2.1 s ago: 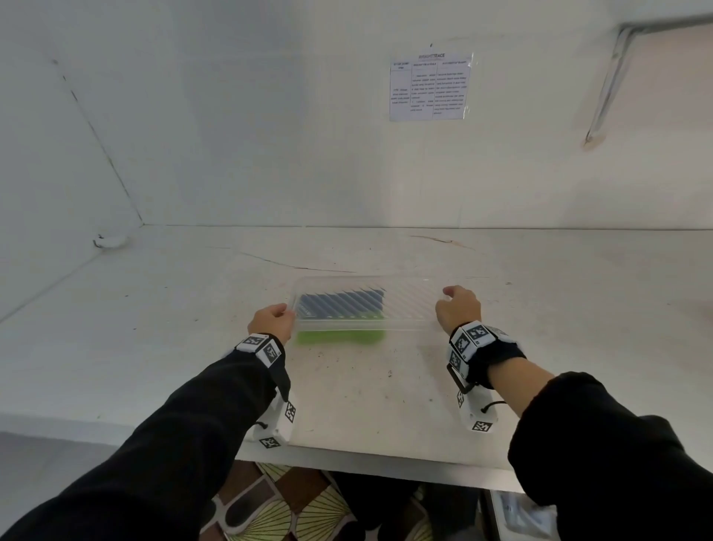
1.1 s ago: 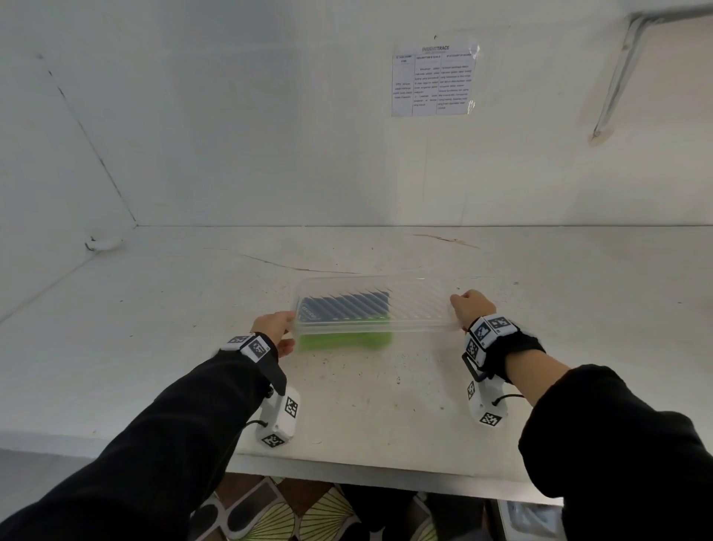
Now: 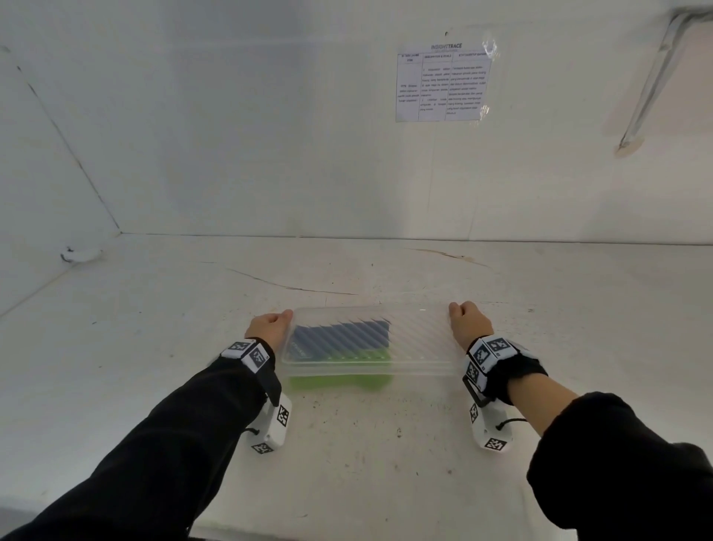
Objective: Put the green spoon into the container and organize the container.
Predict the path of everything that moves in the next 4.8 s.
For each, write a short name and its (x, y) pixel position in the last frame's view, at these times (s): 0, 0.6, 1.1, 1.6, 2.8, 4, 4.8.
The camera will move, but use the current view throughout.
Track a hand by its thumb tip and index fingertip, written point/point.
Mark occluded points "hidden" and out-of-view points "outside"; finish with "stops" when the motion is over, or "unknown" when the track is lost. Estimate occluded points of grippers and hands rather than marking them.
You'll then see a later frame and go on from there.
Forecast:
clear container with green and dark cutlery: (373, 355) (370, 355) (369, 354) (372, 356) (401, 273) (402, 262) (402, 262)
clear ribbed plastic lid: (373, 336) (370, 338) (369, 336) (372, 338) (402, 258) (404, 249) (404, 249)
left hand: (289, 313)/(292, 329) (281, 331)/(270, 359) (281, 330)/(272, 345) (306, 334)/(289, 315) (357, 250)/(339, 241) (377, 284)/(362, 264) (665, 371)/(658, 353)
right hand: (454, 304)/(458, 319) (462, 322)/(464, 329) (460, 321)/(463, 326) (438, 327)/(456, 307) (462, 243)/(467, 246) (475, 274)/(482, 264) outside

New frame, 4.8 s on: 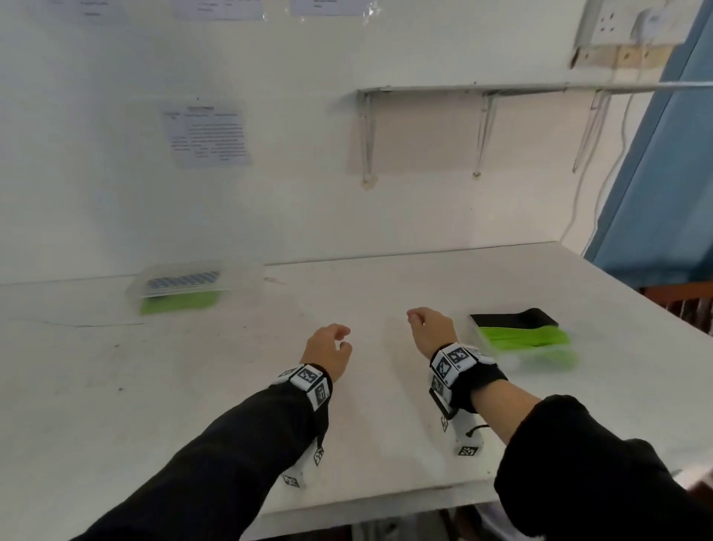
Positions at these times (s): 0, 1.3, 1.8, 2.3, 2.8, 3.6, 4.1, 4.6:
clear container with green and black spoons: (551, 341) (559, 334) (455, 322) (380, 353) stops
clear ribbed plastic lid: hidden hidden hidden (544, 346) (544, 346) (539, 349) (540, 268) (396, 317)
left hand: (343, 342)/(348, 330) (472, 330)/(464, 332) (359, 318)/(355, 315) (293, 350)/(288, 341) (411, 286)/(398, 272) (479, 341)/(459, 337) (469, 273)/(461, 267) (305, 319)/(318, 320)
right hand: (414, 314)/(408, 312) (619, 310)/(621, 326) (518, 300)/(519, 323) (452, 334)/(450, 338) (526, 290)/(518, 301) (606, 322)/(595, 322) (614, 276)/(611, 264) (469, 296)/(469, 288)

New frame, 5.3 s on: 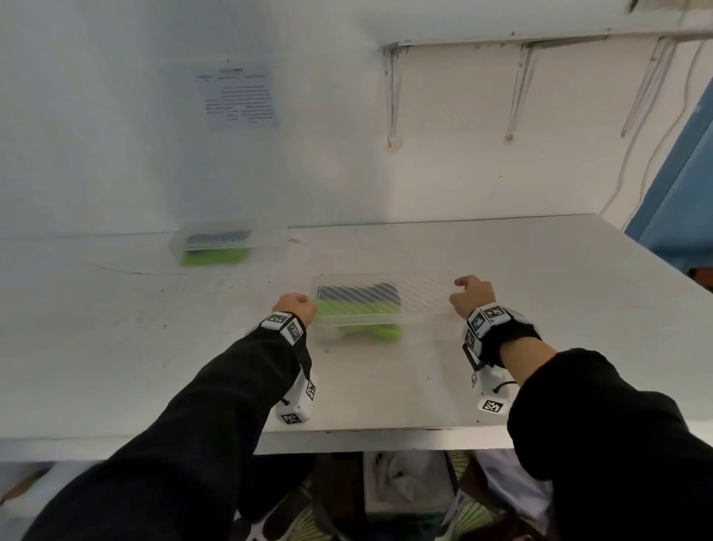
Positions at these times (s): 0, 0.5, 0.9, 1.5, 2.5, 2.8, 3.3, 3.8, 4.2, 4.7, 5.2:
clear container with green and black spoons: (387, 316) (384, 313) (384, 313) (385, 314) (383, 315) (382, 314) (383, 317) (384, 316) (386, 314) (375, 305) (356, 244)
clear ribbed plastic lid: (387, 296) (384, 296) (384, 295) (384, 297) (383, 300) (383, 301) (383, 304) (385, 304) (387, 301) (377, 292) (357, 236)
left hand: (312, 307)/(312, 307) (313, 306)/(303, 307) (315, 304)/(307, 315) (314, 306)/(307, 315) (309, 290)/(306, 299) (325, 280)/(317, 275) (323, 281)/(318, 278) (313, 277)/(314, 289) (309, 293)/(312, 308) (301, 290)/(303, 300) (297, 233)/(299, 243)
right hand: (457, 297)/(458, 284) (461, 292)/(462, 282) (462, 287)/(454, 286) (462, 292)/(465, 294) (461, 277)/(469, 284) (444, 275)/(451, 271) (450, 276)/(451, 278) (454, 274)/(452, 288) (458, 290)/(460, 299) (445, 278)/(449, 293) (414, 228)/(416, 239)

